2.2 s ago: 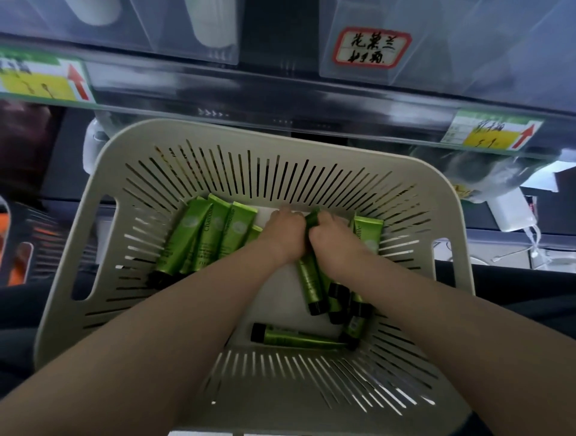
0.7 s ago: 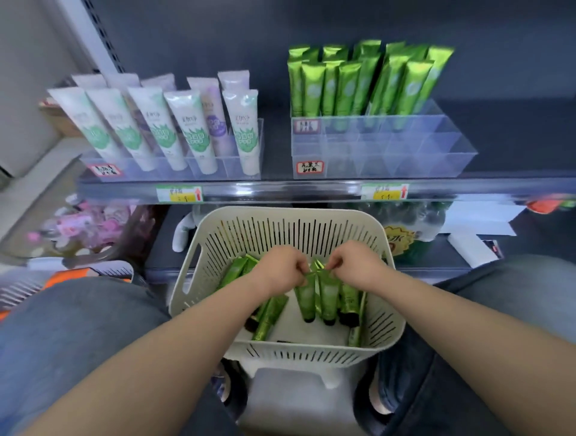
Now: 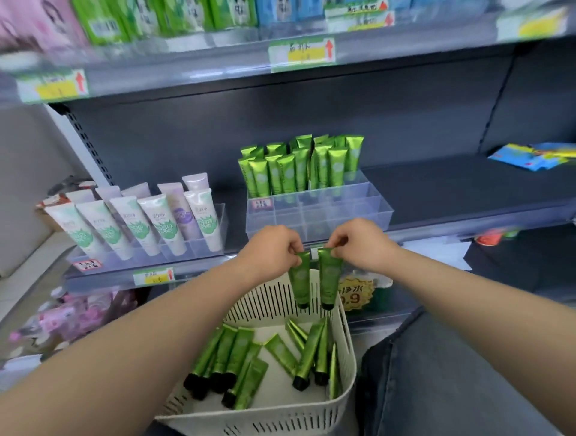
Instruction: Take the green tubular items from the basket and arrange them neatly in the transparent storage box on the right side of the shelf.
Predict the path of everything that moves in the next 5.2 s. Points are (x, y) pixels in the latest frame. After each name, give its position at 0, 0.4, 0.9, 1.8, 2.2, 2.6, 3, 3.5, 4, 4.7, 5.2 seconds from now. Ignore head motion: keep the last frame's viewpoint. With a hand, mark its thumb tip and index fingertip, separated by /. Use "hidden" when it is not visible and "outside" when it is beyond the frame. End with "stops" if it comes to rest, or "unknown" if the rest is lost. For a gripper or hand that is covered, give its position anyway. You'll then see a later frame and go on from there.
green tube with black cap: (300, 280) (333, 222) (356, 175) (352, 158) (347, 169) (345, 168) (347, 165) stops
green tube with black cap: (329, 279) (362, 228) (380, 179) (368, 155) (363, 166) stops
left hand: (299, 257)/(300, 252) (334, 199)/(336, 194) (357, 150)/(358, 146) (354, 138)/(354, 135) (349, 147)/(351, 145) (338, 145)/(349, 137) (343, 153)/(353, 130) (345, 162)/(346, 130) (309, 198)/(302, 158) (258, 276)/(243, 234) (247, 328)/(242, 298)
right hand: (333, 251)/(326, 249) (371, 198)/(364, 198) (396, 149)/(387, 149) (381, 134)/(373, 133) (373, 143)/(365, 143) (372, 145)/(361, 144) (366, 152)/(360, 138) (350, 164)/(354, 142) (318, 190)/(327, 156) (265, 280)/(272, 234) (272, 328)/(273, 291)

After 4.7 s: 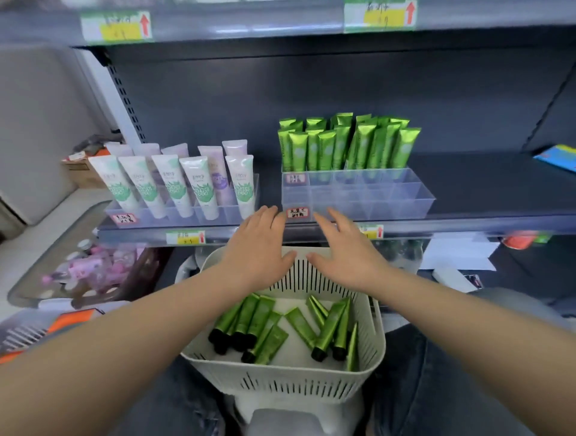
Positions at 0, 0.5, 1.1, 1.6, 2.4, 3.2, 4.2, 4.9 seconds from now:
green tube with black cap: (258, 321) (258, 321) (258, 321) (258, 321) (254, 329) (256, 347) (289, 259) (296, 151)
green tube with black cap: (302, 328) (302, 328) (302, 328) (302, 328) (308, 338) (311, 338) (323, 257) (320, 160)
left hand: (298, 247)/(286, 204) (276, 297)/(272, 268) (264, 319)/(262, 307) (265, 309)/(274, 297) (267, 316)/(267, 306) (261, 332)/(257, 330) (289, 227)/(295, 231) (290, 121)/(301, 120)
right hand: (305, 251)/(314, 207) (301, 300)/(303, 265) (305, 323)/(300, 310) (300, 321)/(288, 300) (308, 324)/(298, 318) (312, 322)/(303, 312) (323, 240)/(322, 233) (322, 140)/(319, 130)

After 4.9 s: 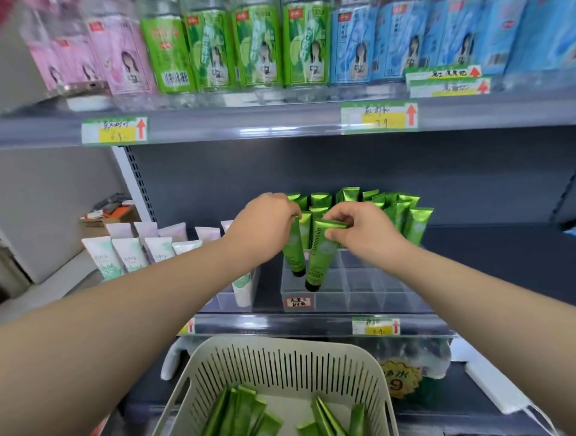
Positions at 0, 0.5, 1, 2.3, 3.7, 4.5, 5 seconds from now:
green tube with black cap: (321, 254) (309, 234) (306, 248) (309, 252) stops
left hand: (288, 212)/(301, 209) (283, 212)/(295, 212) (285, 224)/(294, 223) (283, 254)/(280, 209) (257, 419)/(258, 381) (266, 429)/(268, 418) (273, 429)/(276, 418)
right hand: (323, 231)/(319, 222) (312, 216)/(308, 210) (305, 228)/(298, 224) (290, 256)/(302, 211) outside/(301, 383) outside/(302, 435) outside/(300, 427)

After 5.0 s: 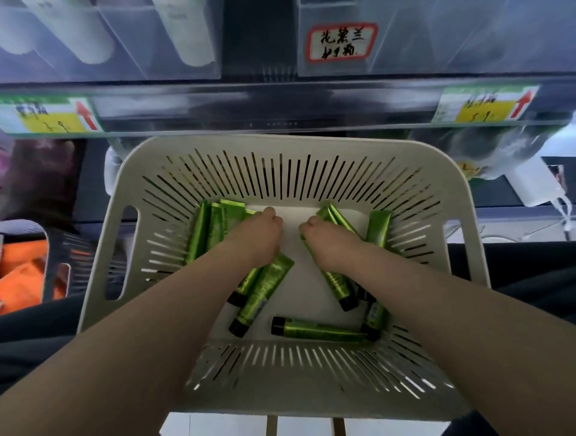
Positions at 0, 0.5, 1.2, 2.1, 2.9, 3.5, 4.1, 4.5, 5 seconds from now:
green tube with black cap: (248, 281) (246, 284) (242, 293) (251, 310) (337, 341) hidden hidden hidden hidden
green tube with black cap: (337, 281) (337, 284) (339, 287) (344, 301) (406, 299) outside hidden hidden hidden
left hand: (273, 240)/(274, 228) (268, 238)/(271, 227) (265, 244)/(270, 237) (275, 256)/(286, 250) (331, 237)/(353, 216) (522, 18)/(551, 0) unknown
right hand: (320, 249)/(305, 235) (321, 247)/(309, 237) (322, 252)/(307, 241) (333, 259)/(317, 250) (376, 242)/(366, 217) (566, 90)/outside unknown

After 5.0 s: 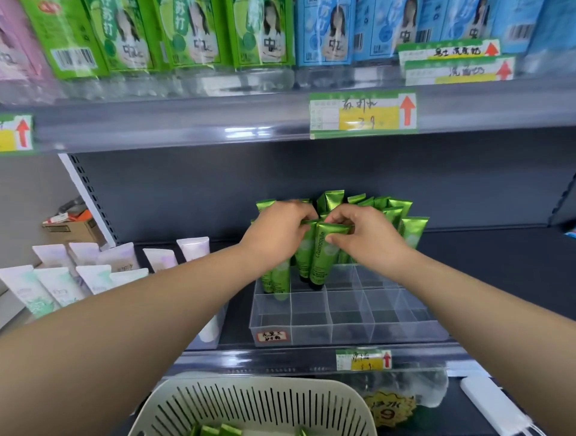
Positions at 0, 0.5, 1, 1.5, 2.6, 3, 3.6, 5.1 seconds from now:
green tube with black cap: (305, 253) (300, 263) (298, 266) (293, 271) stops
green tube with black cap: (324, 255) (318, 264) (315, 267) (310, 270) stops
left hand: (307, 223)/(315, 215) (302, 231)/(315, 230) (294, 234)/(312, 226) (291, 249)/(303, 220) (262, 376)/(256, 295) outside/(237, 369) outside outside/(226, 427)
right hand: (325, 236)/(322, 227) (314, 250)/(309, 239) (315, 249)/(307, 235) (314, 244)/(307, 226) (273, 372)/(275, 292) outside/(268, 380) outside outside

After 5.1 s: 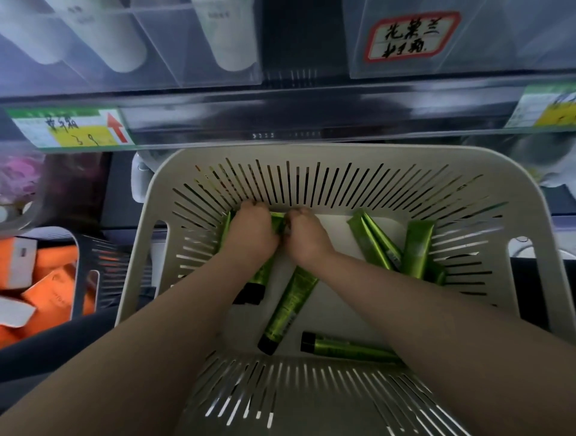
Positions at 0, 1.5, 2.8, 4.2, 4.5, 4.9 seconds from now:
green tube with black cap: hidden (274, 270) (532, 267) hidden hidden outside
left hand: (271, 227)/(266, 210) (271, 237)/(262, 241) (515, 129)/(442, 153) unknown
right hand: (291, 231)/(286, 222) (286, 233)/(290, 232) outside unknown

